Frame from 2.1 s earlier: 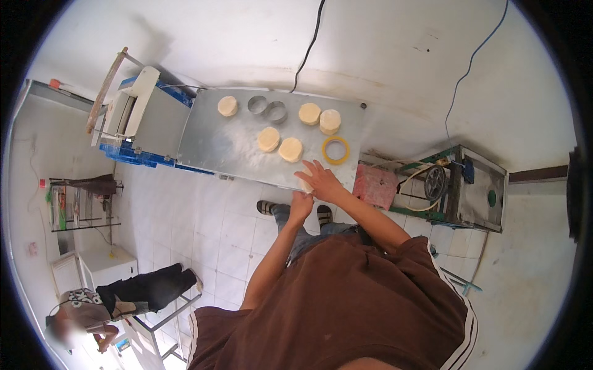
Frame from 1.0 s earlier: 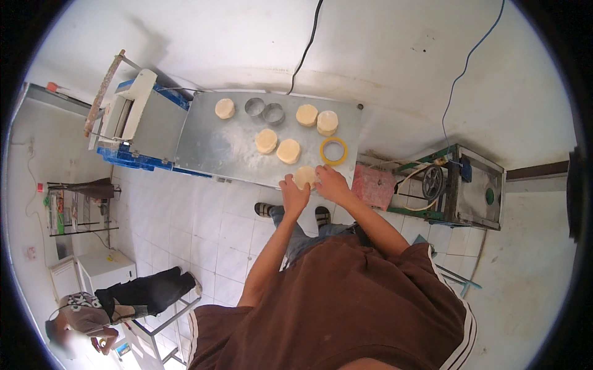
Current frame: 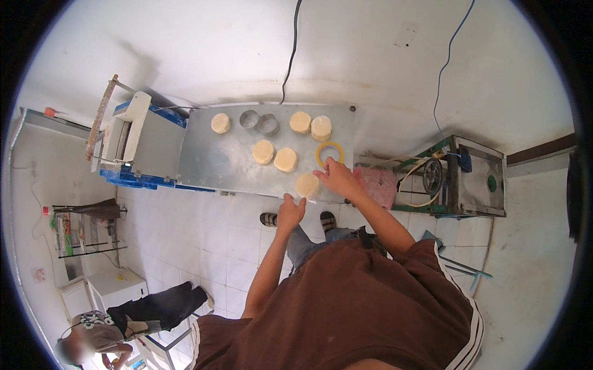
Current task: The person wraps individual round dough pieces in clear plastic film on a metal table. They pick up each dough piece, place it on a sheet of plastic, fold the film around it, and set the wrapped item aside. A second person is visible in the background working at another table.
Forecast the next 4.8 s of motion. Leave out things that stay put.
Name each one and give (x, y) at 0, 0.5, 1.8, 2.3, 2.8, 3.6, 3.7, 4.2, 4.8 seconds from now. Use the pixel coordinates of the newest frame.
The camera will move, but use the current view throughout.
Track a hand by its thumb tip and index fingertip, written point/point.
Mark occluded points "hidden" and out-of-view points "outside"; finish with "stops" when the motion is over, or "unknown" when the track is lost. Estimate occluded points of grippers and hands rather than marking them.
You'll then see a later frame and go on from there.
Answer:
left hand: (303, 199)/(293, 199) (302, 175)/(299, 174) (284, 180)/(284, 188) (280, 180)/(295, 188) (292, 178)/(281, 185) (278, 172)/(287, 178) (277, 173)/(289, 177) (281, 172)/(294, 174) (283, 176)/(296, 178)
right hand: (317, 174)/(327, 167) (319, 176)/(327, 161) (303, 171)/(309, 161) (302, 170)/(305, 172) (308, 174)/(309, 166) (309, 165)/(310, 147) (312, 172)/(313, 152) (307, 198)/(304, 165) (308, 197)/(316, 163)

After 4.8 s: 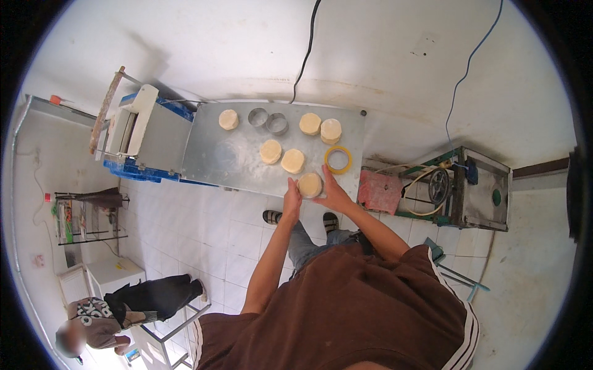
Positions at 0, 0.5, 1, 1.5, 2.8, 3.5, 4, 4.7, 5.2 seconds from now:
round dough stack in clear plastic: (309, 185) (315, 183) (317, 183) (293, 183) (201, 161) (202, 162) (200, 154) (191, 154) (191, 154)
left hand: (290, 177)/(302, 179) (298, 177)/(310, 180) (311, 180)/(302, 176) (289, 182)/(287, 175) (197, 150)/(194, 145) (198, 153)/(194, 149) (199, 155)/(196, 154) (230, 168)/(223, 158) (248, 169)/(247, 164)
right hand: (313, 200)/(323, 165) (318, 201)/(328, 168) (326, 175)/(334, 166) (315, 173)/(319, 173) (204, 158)/(207, 155) (205, 160)/(206, 157) (211, 152)/(211, 153) (249, 158)/(246, 151) (304, 193)/(306, 185)

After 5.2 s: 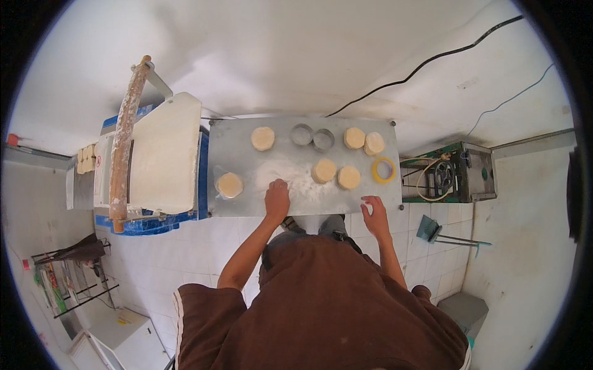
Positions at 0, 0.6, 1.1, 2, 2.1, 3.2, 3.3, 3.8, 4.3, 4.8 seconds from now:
clear plastic bag: (276, 176) (296, 180) (300, 186) (299, 186) (298, 186) (291, 181) (293, 181) (293, 182) (292, 186) (305, 217)
left hand: (287, 191)/(284, 186) (298, 188)/(294, 187) (305, 203)/(301, 200) (299, 191)/(293, 192) (297, 192)/(290, 194) (305, 193)/(298, 183) (307, 195)/(301, 184) (307, 199)/(305, 190) (319, 206)/(318, 196) (297, 197)/(293, 193)
right hand: (362, 206)/(363, 198) (312, 185)/(309, 181) (307, 191)/(303, 195) (307, 196)/(311, 191) (309, 195)/(313, 190) (304, 191)/(294, 175) (302, 190)/(293, 174) (301, 193)/(293, 173) (296, 198)/(288, 180) (299, 214)/(291, 206)

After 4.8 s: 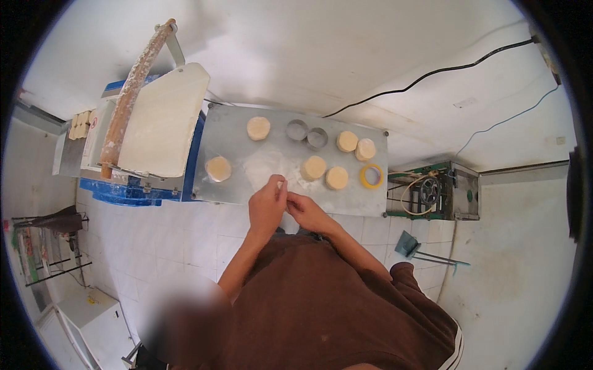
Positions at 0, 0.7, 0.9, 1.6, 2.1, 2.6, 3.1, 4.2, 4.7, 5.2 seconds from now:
round pale yellow dough stack: (336, 178) (335, 178) (334, 178) (331, 200) (329, 209) (325, 212) (320, 215) (330, 220) (343, 204) (375, 182)
clear plastic bag: (290, 208) (271, 227) (275, 230) (325, 245) (338, 230) (336, 232) (334, 231) (340, 239) (350, 228) (319, 226)
left hand: (285, 186)/(282, 182) (259, 216)/(250, 208) (266, 235)/(261, 229) (328, 238)/(328, 239) (327, 218)/(328, 215) (329, 221)/(328, 218) (324, 219)/(324, 219) (330, 228)/(329, 228) (343, 216)/(340, 216) (304, 214)/(305, 206)
right hand: (285, 205)/(277, 196) (334, 169)/(335, 162) (331, 176)/(330, 167) (331, 203)/(327, 189) (330, 216)/(329, 197) (326, 217)/(331, 202) (324, 217)/(330, 211) (331, 216)/(321, 218) (343, 200)/(330, 201) (374, 180)/(363, 173)

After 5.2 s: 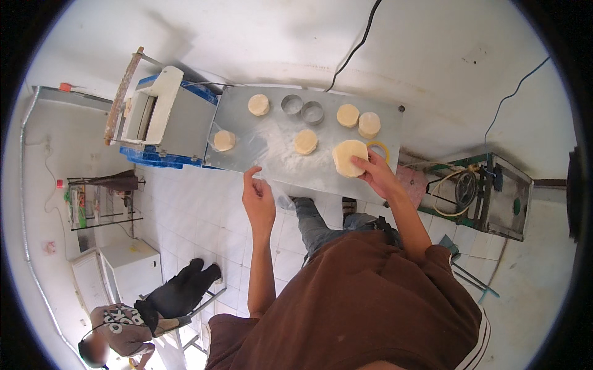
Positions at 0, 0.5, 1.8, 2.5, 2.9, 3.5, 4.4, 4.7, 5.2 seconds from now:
round pale yellow dough stack: (350, 158) (322, 176) (322, 192) (310, 183) (325, 165) (332, 158) (334, 150) (335, 156) (327, 160)
clear plastic bag: (280, 197) (300, 191) (293, 180) (292, 163) (312, 153) (316, 135) (321, 130) (324, 139) (325, 156)
left hand: (264, 182)/(266, 175) (285, 180)/(285, 176) (310, 185)/(310, 178) (337, 194)/(336, 189) (349, 193)/(351, 183) (322, 187)/(311, 176) (331, 179)/(331, 174) (341, 183)/(343, 179) (348, 191)/(349, 183)
right hand: (354, 156)/(349, 148) (323, 190)/(325, 162) (320, 204)/(320, 183) (322, 189)/(319, 172) (336, 180)/(336, 157) (338, 170)/(338, 143) (337, 163)/(344, 138) (344, 154)/(337, 146) (333, 163)/(328, 150)

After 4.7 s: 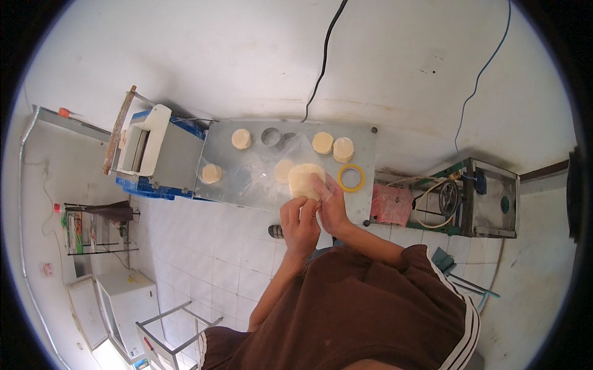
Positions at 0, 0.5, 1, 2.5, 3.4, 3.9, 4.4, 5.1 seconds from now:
round pale yellow dough stack: (307, 181) (300, 186) (302, 192) (295, 217) (301, 217) (300, 217) (306, 209) (311, 207)
clear plastic bag: (295, 166) (297, 182) (299, 189) (300, 223) (306, 222) (307, 225) (312, 216) (315, 211)
left hand: (313, 206)/(313, 202) (320, 212)/(320, 204) (276, 190)/(278, 186) (266, 208)/(281, 200) (302, 218)/(301, 208) (302, 214)/(302, 204) (306, 207)/(303, 201) (312, 208)/(306, 210)
right hand: (314, 178)/(309, 172) (305, 188)/(302, 177) (307, 197)/(299, 177) (298, 216)/(287, 200) (309, 214)/(309, 198) (312, 208)/(313, 201) (325, 205)/(327, 204) (320, 196)/(322, 193)

